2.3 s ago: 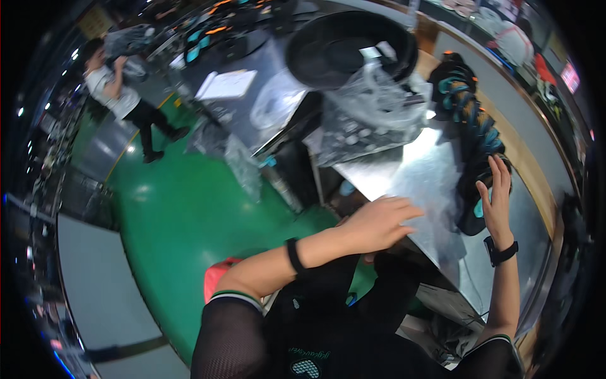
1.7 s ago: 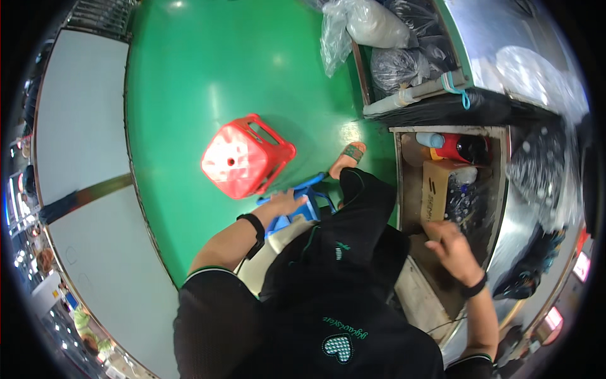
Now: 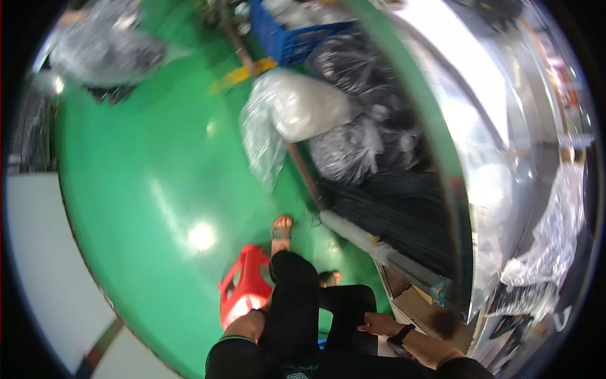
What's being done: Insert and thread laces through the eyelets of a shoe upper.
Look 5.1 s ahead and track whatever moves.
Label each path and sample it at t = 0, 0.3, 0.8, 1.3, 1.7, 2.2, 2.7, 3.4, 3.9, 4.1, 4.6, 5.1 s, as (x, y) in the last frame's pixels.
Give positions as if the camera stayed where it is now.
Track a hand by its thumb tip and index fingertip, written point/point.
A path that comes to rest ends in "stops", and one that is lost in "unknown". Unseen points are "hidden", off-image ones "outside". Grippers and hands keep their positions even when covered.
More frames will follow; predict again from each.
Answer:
red plastic stool: (245, 287) (246, 260) (316, 298) stops
empty clear plastic bag: (554, 227) (554, 227) (554, 227) (554, 227) (554, 227) (433, 353) (439, 232) (448, 256) (454, 274) stops
stack of dark shoe uppers: (577, 261) (577, 261) (577, 261) (578, 231) (575, 266) outside (388, 343) (424, 256) (421, 298) (415, 316) (428, 331) (501, 313)
small lighter: hidden hidden hidden hidden hidden (503, 358) (503, 358) (503, 358) (508, 326) (506, 352) hidden hidden
left hand: (253, 281)/(265, 278) (274, 239)/(273, 239) (306, 223)/(311, 206) (479, 330)/(525, 323) (539, 254)/(569, 222) (368, 378)/(391, 369) (406, 245)/(407, 245) (429, 338)/(436, 333) (498, 308)/(504, 303) (511, 323)/(512, 324) outside/(474, 366) (521, 327)/(536, 319)
right hand: (357, 330)/(369, 324) (334, 316)/(339, 306) (417, 333)/(426, 318) (579, 235)/(584, 235) unknown

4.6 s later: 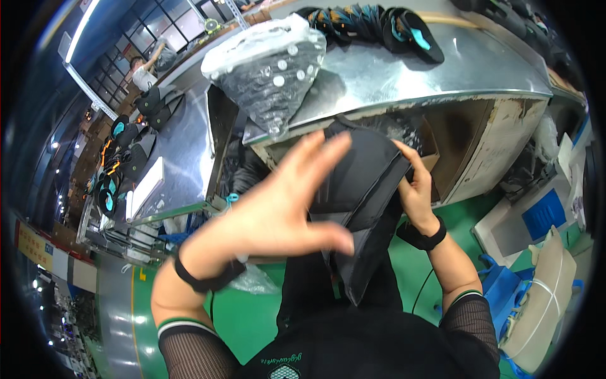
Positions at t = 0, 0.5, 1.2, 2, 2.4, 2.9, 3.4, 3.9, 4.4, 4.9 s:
stack of dark shoe uppers: (360, 199) (351, 81) (359, 63) (382, 58) (382, 58) (382, 58) (382, 58) (382, 58) hidden hidden
gray shoe upper with green accents: hidden (435, 127) (393, 212) (296, 276) (312, 283) (298, 293) (293, 286) stops
gray shoelace: hidden hidden hidden hidden hidden (272, 253) (295, 310) (321, 340) (322, 344) (330, 350)
left hand: (343, 215)/(335, 126) (339, 36)/(325, 17) (325, 51)/(290, 30) (268, 259)/(268, 246) (279, 260)/(276, 249) (257, 268)/(265, 245) (200, 344)/(199, 343) outside (222, 331)/(223, 328) (287, 301)/(287, 302)
right hand: (388, 168)/(388, 138) (475, 76)/(476, 59) (416, 162)/(411, 136) (291, 272)/(291, 249) (271, 228)/(278, 214) (291, 291)/(294, 290) (433, 209)/(426, 202) (491, 153)/(485, 145) (388, 227)/(383, 222) (316, 290)/(319, 290)

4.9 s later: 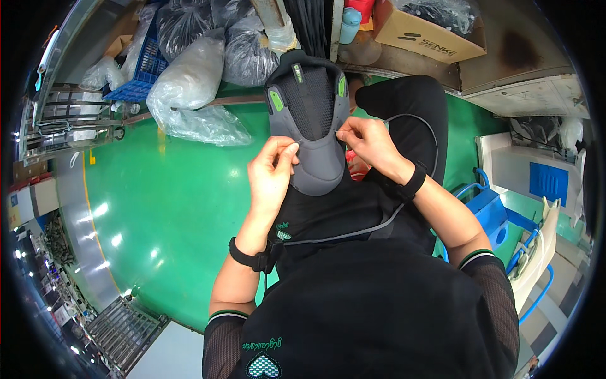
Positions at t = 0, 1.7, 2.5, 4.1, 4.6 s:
gray shoe upper with green accents: (309, 123) (305, 118) (305, 124) (296, 122) (299, 134)
gray shoelace: (358, 233) (341, 230) (326, 236) (289, 230) (423, 99)
left hand: (296, 147)/(295, 148) (291, 131)/(288, 122) (301, 130)/(297, 123) (268, 173)/(270, 178) (329, 214)/(328, 175)
right hand: (340, 133)/(343, 135) (336, 124)/(339, 112) (343, 111)/(342, 103) (315, 207)/(313, 210) unknown

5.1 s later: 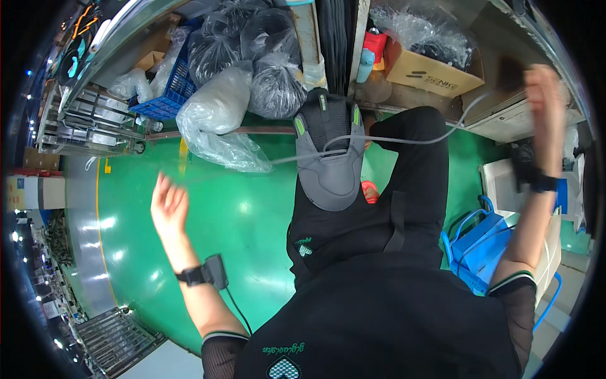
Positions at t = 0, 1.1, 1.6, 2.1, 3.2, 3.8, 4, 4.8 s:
gray shoe upper with green accents: (329, 152) (323, 155) (324, 154) (325, 154) (321, 150) (321, 150) (321, 150) (315, 151)
gray shoelace: (339, 144) (321, 160) (324, 158) (324, 158) (315, 152) (324, 154) (327, 154) (320, 153)
left hand: (160, 181)/(159, 174) (301, 159)/(297, 161) (304, 150)/(306, 138) (308, 155)/(303, 151) (300, 121)/(301, 123) (159, 205)/(162, 202) (248, 155)/(248, 149) (292, 153)/(291, 155)
right hand: (543, 74)/(530, 64) (352, 150)/(351, 146) (352, 145)/(354, 141) (350, 148)/(356, 142) (308, 140)/(307, 151) (519, 129)/(516, 124) (392, 117)/(387, 119) (353, 138)/(353, 134)

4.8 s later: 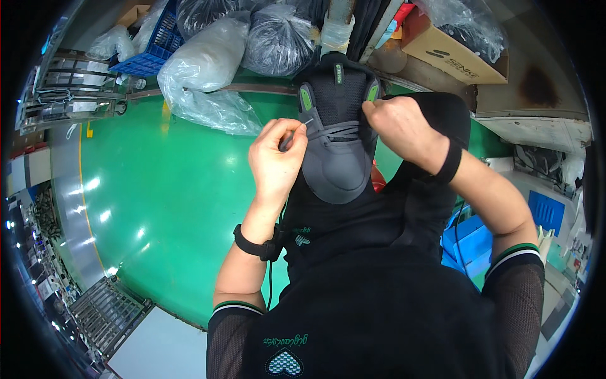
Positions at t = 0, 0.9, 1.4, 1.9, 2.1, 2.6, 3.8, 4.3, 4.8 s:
gray shoe upper with green accents: (337, 133) (343, 130) (341, 126) (346, 125) (355, 128) (355, 126) (343, 125) (338, 127) (347, 124)
gray shoelace: (337, 132) (342, 132) (343, 131) (346, 130) (356, 132) (357, 131) (340, 131) (345, 128) (362, 119)
left hand: (303, 127)/(300, 129) (314, 118)/(311, 112) (313, 124)/(313, 120) (325, 93)/(336, 83) (337, 107)/(348, 92) (327, 104)/(330, 100) (336, 82)/(332, 78) (334, 110)/(329, 105) (329, 90)/(331, 88)
right hand: (377, 119)/(378, 115) (382, 115)/(374, 105) (385, 118)/(382, 110) (349, 215)/(351, 216) (361, 186)/(363, 189) (394, 130)/(382, 124) (361, 111)/(362, 110) (355, 106)/(354, 91) (435, 68)/(417, 62)

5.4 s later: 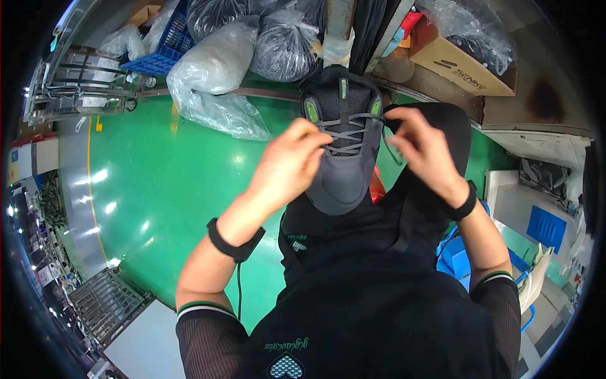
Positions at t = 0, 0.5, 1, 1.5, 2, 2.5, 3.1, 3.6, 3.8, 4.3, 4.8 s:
gray shoelace: (345, 135) (349, 138) (349, 133) (344, 136) (348, 135) (347, 136) (345, 138) (350, 137) (346, 138) (349, 139) (331, 134)
left hand: (324, 154)/(324, 142) (316, 162)/(327, 154) (242, 122)/(250, 110) (313, 151)/(317, 132) (323, 152)/(314, 150) (308, 108)/(311, 99) (309, 121)/(305, 118) (323, 109)/(334, 92) (313, 127)/(316, 112) (315, 126)/(324, 118) (330, 108)/(333, 110)
right hand: (391, 138)/(390, 120) (377, 143)/(382, 144) (380, 132)/(383, 128) (382, 137)/(388, 119) (475, 132)/(467, 127) (384, 111)/(383, 113) (384, 122)/(383, 113) (385, 117)/(378, 104) (382, 122)/(379, 108) (374, 120)/(379, 113) (337, 137)/(341, 135)

